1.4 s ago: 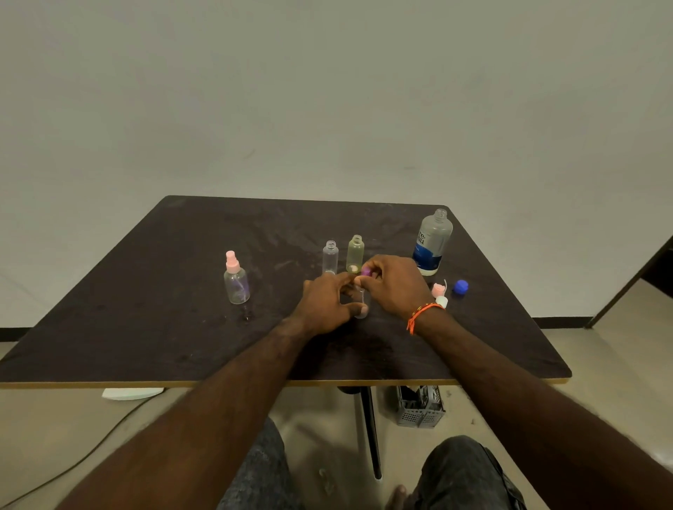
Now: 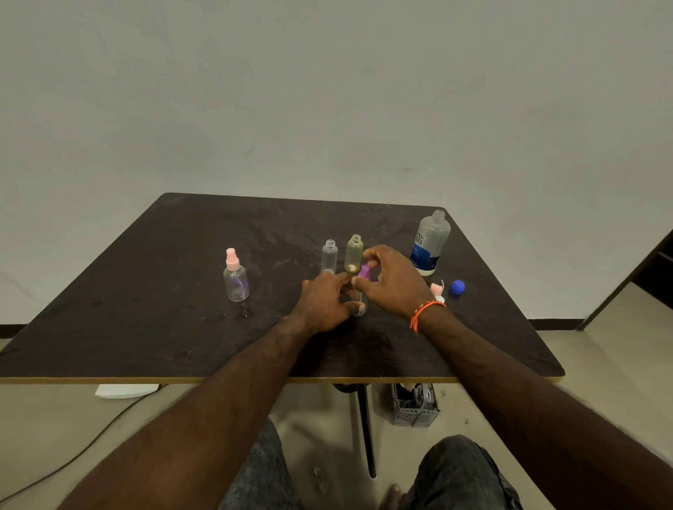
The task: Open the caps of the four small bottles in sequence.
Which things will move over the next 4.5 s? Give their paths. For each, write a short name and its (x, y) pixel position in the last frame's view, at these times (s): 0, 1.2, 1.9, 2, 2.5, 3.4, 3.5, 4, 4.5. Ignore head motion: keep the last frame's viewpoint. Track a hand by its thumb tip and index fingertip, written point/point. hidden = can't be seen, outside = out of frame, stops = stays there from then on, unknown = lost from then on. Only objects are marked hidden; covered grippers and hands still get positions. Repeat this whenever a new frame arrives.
purple spray cap: (365, 272) (365, 270) (464, 248) (467, 276) (460, 300) (459, 305) stops
small slim clear bottle: (359, 300) (358, 300) (361, 295) (362, 294) (360, 294) (361, 294) (362, 294) (309, 268) (304, 257)
left hand: (363, 306)/(357, 292) (363, 307)/(356, 296) (362, 307)/(354, 299) (363, 307)/(354, 300) (364, 307)/(356, 297) (364, 308)/(355, 300) (362, 309)/(354, 301) (310, 279)/(299, 276) (308, 270)/(294, 265)
right hand: (353, 281)/(363, 259) (356, 278)/(354, 263) (455, 250)/(461, 254) (467, 273)/(472, 278) (459, 297)/(470, 299) (405, 293)/(406, 280) (379, 299)/(378, 289) (316, 289)/(310, 278) (317, 286)/(306, 274)

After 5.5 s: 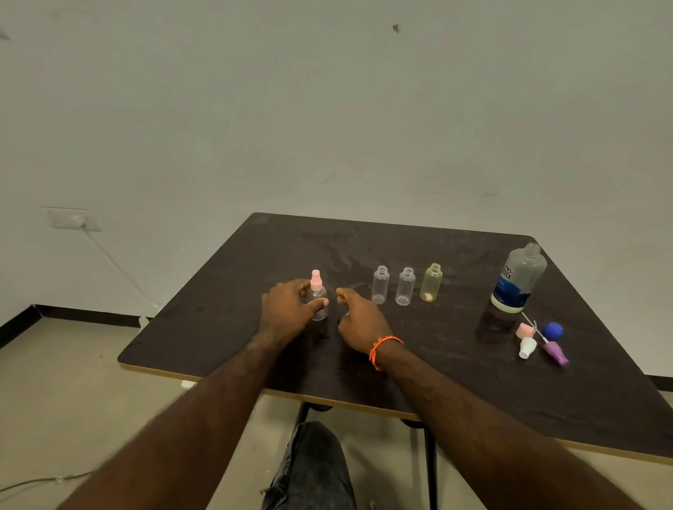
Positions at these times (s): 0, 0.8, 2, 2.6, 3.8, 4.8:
pink spray cap: (316, 280) (433, 303) (433, 306) (437, 303) (505, 259) (557, 340)
small round bottle with purple label: (318, 303) (428, 327) stops
left hand: (330, 300)/(316, 285) (437, 332)/(431, 305) (435, 331)/(431, 311) stops
right hand: (348, 322)/(339, 292) (451, 326)/(444, 314) (432, 296)/(437, 300) (436, 308)/(425, 299) (496, 253)/(499, 264) (543, 333)/(567, 339)

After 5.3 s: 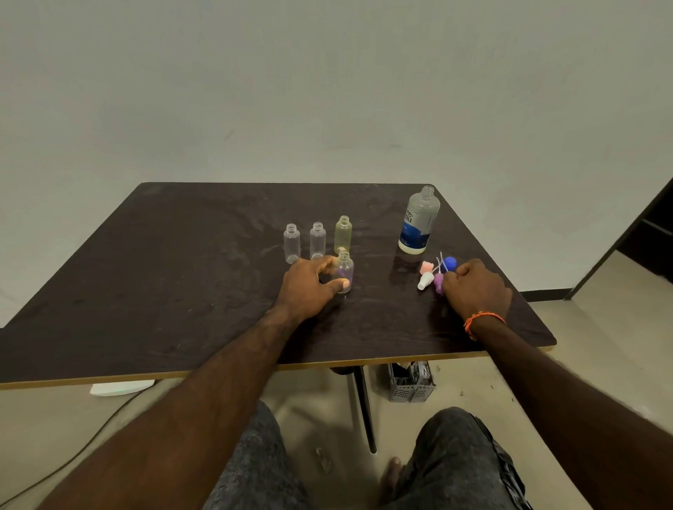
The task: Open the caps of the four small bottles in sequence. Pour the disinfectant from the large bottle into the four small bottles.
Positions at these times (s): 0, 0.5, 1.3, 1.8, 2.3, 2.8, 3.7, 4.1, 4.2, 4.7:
small round bottle with purple label: (343, 273) (339, 274) (259, 256) (301, 273) (297, 270) (297, 270) hidden hidden hidden (300, 272)
large disinfectant bottle with blue label: (419, 222) (419, 222) (419, 222) (419, 222) (419, 222) (424, 214) (399, 235) (374, 267) stops
left hand: (346, 283)/(343, 264) (343, 286)/(336, 273) (267, 263)/(253, 257) (307, 283)/(292, 270) (352, 232)/(328, 195) (422, 222)/(406, 190) (402, 238)/(382, 213) (379, 270)/(361, 239) (380, 272)/(363, 235) (307, 274)/(290, 252)
right hand: (444, 273)/(460, 278) (377, 268)/(376, 256) (268, 266)/(263, 259) (319, 269)/(312, 270) (393, 235)/(385, 230) (434, 231)/(448, 201) (399, 244)/(400, 218) (371, 281)/(382, 243) (370, 281)/(383, 243) (355, 276)/(382, 237)

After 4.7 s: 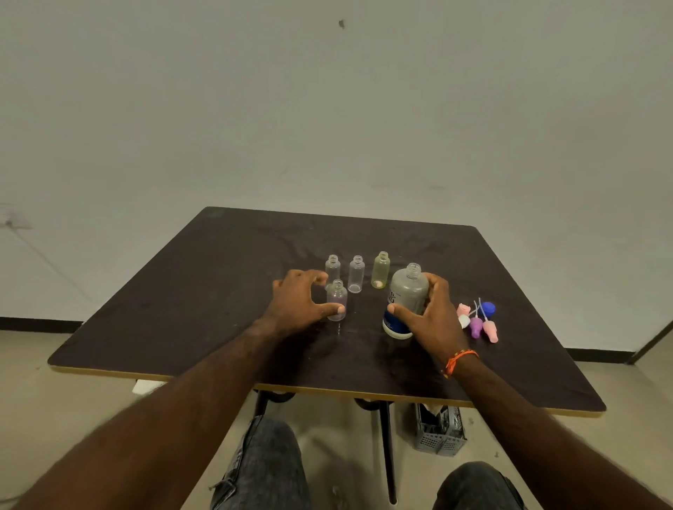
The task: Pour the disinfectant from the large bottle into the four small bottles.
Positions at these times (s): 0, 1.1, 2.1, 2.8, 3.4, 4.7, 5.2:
large disinfectant bottle with blue label: (406, 302) (377, 300) (382, 298) (382, 297) (381, 295) stops
left hand: (343, 304)/(329, 281) (339, 313)/(332, 291) (341, 312)/(335, 294) (340, 314)/(335, 293) (340, 313)/(335, 291) stops
right hand: (390, 310)/(419, 276) (374, 318)/(375, 271) (384, 316)/(376, 270) (387, 314)/(375, 270) (386, 313)/(373, 270) stops

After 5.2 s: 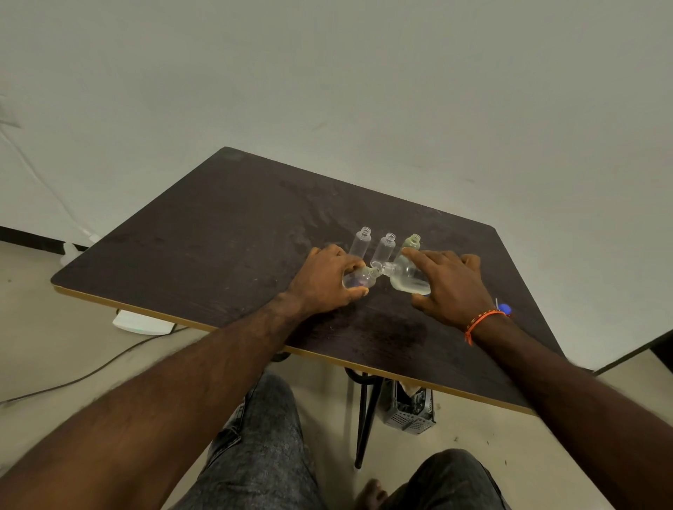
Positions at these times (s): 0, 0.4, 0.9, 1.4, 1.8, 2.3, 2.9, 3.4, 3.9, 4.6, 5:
small slim clear bottle: (361, 243) (361, 243) (361, 243) (361, 243) (361, 243) (361, 243) (361, 243) (365, 244) (365, 277) stops
small round bottle with purple label: (361, 278) (363, 276) (358, 279) (342, 264) (320, 243) (316, 237) stops
large disinfectant bottle with blue label: (410, 276) (406, 276) (430, 284) (437, 282) (437, 282) (437, 282) (437, 282) (437, 282) (429, 280) (414, 280) (414, 283)
left hand: (366, 288)/(361, 262) (367, 287)/(359, 264) (364, 285)/(353, 267) (348, 267)/(334, 254) (325, 247)/(314, 233) (323, 245)/(313, 205) (375, 243)/(370, 213) (371, 250)/(367, 232) (372, 283)/(364, 263) (377, 291)/(370, 270) (374, 288)/(368, 263)
right hand: (412, 295)/(408, 248) (399, 296)/(409, 252) (419, 288)/(451, 259) (402, 304)/(412, 282) (340, 276)/(332, 255) (344, 273)/(340, 246) (441, 307)/(433, 301) (435, 302)/(457, 262) (410, 289)/(435, 253) (408, 296)/(413, 252) (410, 299)/(413, 254)

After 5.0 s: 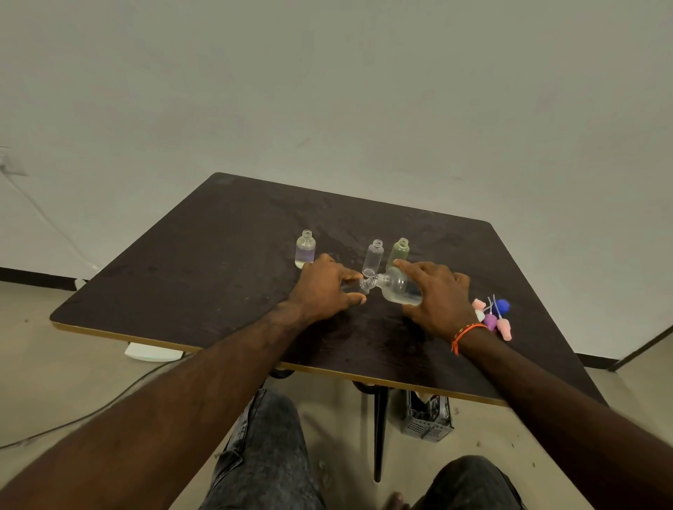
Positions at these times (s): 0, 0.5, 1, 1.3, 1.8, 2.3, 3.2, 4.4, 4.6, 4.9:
small slim clear bottle: (357, 286) (359, 288) (359, 287) (359, 286) (358, 285) (359, 284) (360, 280) (348, 246) stops
large disinfectant bottle with blue label: (402, 286) (405, 286) (405, 285) (405, 283) (403, 282) (401, 282) (402, 278) (428, 280) stops
left hand: (364, 295)/(357, 271) (366, 296)/(359, 272) (366, 296)/(360, 271) (366, 296)/(359, 271) (365, 294)/(359, 270) (366, 294)/(359, 268) (368, 284)/(364, 271) (368, 253)/(355, 222) (383, 256)/(366, 236) (387, 259)/(372, 253)
right hand: (401, 303)/(399, 258) (407, 300)/(399, 256) (409, 300)/(400, 256) (409, 298)/(399, 255) (407, 299)/(398, 254) (404, 298)/(397, 253) (393, 296)/(406, 253) (411, 288)/(436, 256) stops

